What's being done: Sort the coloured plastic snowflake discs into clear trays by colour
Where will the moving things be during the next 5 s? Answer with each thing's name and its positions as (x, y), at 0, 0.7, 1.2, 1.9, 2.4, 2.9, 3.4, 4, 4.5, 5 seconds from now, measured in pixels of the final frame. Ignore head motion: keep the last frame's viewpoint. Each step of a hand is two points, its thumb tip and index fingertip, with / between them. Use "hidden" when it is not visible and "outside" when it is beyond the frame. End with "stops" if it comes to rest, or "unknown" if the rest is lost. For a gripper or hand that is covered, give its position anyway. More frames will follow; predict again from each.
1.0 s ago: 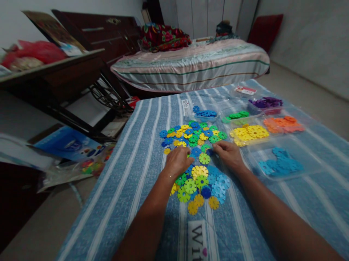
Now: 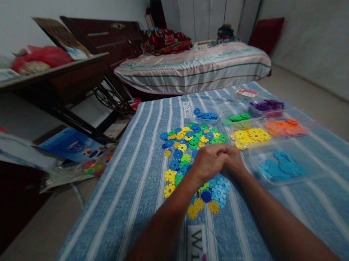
blue snowflake disc: hidden (196, 153) (201, 121) hidden hidden hidden hidden hidden hidden hidden
left hand: (224, 155)/(228, 157) (196, 157)/(193, 154) (203, 120)/(199, 120) (186, 170)/(188, 166) (184, 174)/(184, 168) (194, 138)/(188, 139) (197, 146)/(198, 147) (189, 172)/(192, 173) (201, 157)/(199, 161) (194, 162)/(197, 165)

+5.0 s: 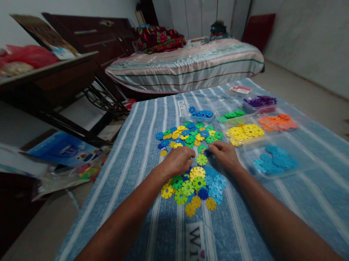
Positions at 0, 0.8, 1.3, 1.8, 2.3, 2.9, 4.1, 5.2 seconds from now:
light blue snowflake disc: hidden (183, 163) (186, 158) (255, 144) hidden hidden hidden hidden
blue snowflake disc: hidden hidden hidden hidden (168, 163) (169, 163) (187, 129) hidden
left hand: (191, 161)/(193, 163) (180, 169)/(184, 165) (186, 163)/(181, 163) (238, 139)/(237, 138) (166, 165)/(163, 165) (170, 166)/(166, 165) (190, 129)/(187, 129) (181, 185)/(178, 177)

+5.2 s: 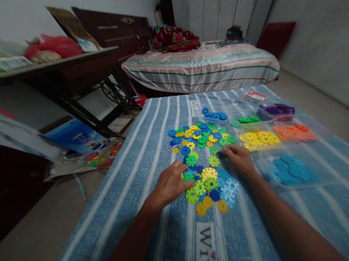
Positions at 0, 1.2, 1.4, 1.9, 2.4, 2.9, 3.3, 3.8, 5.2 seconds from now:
light blue snowflake disc: hidden (190, 175) (190, 176) (197, 172) hidden hidden hidden hidden hidden
light blue snowflake disc: hidden hidden hidden (190, 174) (190, 174) (190, 174) (197, 172) (273, 168) hidden
left hand: (191, 182)/(189, 174) (173, 164)/(175, 160) (173, 163)/(175, 159) stops
right hand: (222, 148)/(221, 153) (196, 171)/(197, 169) (188, 180)/(189, 177) (198, 169)/(198, 174) (231, 164)/(231, 163) (191, 177)/(192, 177) (198, 172)/(196, 175) (262, 162)/(262, 160) (210, 174)/(208, 167)

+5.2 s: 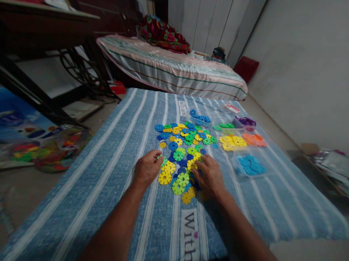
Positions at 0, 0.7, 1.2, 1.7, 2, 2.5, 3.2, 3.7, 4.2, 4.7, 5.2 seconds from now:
light blue snowflake disc: hidden (202, 168) (253, 159) hidden hidden hidden hidden hidden hidden hidden hidden
left hand: (162, 157)/(162, 155) (162, 157)/(162, 154) (162, 157)/(161, 154) (162, 156)/(161, 155) (162, 157)/(162, 155) (162, 157)/(162, 154) (163, 157)/(162, 155) (166, 158)/(164, 156) (169, 159)/(167, 159) (181, 172)/(177, 164) (184, 181)/(179, 180)
right hand: (194, 169)/(193, 163) (202, 167)/(200, 165) (245, 155)/(242, 154) (207, 169)/(206, 167) (207, 170)/(206, 167) (214, 167)/(212, 169) (206, 168)/(206, 168) (212, 163)/(209, 168) (234, 161)/(232, 160) (202, 179)/(202, 176) (209, 175)/(210, 178)

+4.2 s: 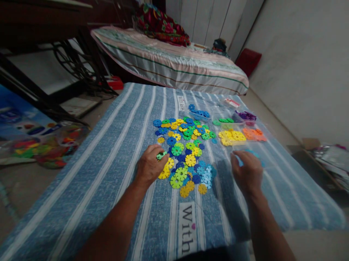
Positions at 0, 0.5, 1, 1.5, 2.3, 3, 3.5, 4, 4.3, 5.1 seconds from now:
light blue snowflake disc: hidden hidden hidden hidden hidden (193, 174) (242, 162) hidden hidden hidden
left hand: (166, 154)/(165, 154) (179, 167)/(174, 159) (181, 176)/(177, 175) (182, 183)/(179, 175) (170, 170)/(170, 167) (170, 185)/(170, 177) (172, 187)/(169, 178) (175, 196)/(178, 162) (167, 191)/(174, 160) (163, 174)/(167, 157)
right hand: (232, 156)/(231, 155) (200, 173)/(200, 171) (206, 169)/(207, 172) (219, 165)/(217, 164) (185, 185)/(183, 182) (193, 177)/(195, 181) (233, 157)/(233, 157) (188, 174)/(184, 173) (174, 179)/(170, 177) (185, 179)/(184, 181)

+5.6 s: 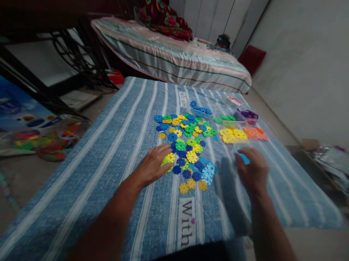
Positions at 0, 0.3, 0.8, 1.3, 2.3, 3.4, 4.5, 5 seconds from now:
left hand: (172, 164)/(174, 152) (183, 169)/(179, 153) (183, 168)/(184, 156) (187, 170)/(185, 157) (184, 167)/(190, 159) (183, 164)/(187, 157) (185, 162)/(187, 153) (185, 162)/(186, 153)
right hand: (237, 155)/(236, 153) (195, 175)/(192, 173) (194, 181)/(190, 178) (197, 177)/(195, 173) (204, 170)/(202, 172) (198, 172)/(195, 173) (195, 163)/(193, 163) (192, 160)/(192, 158)

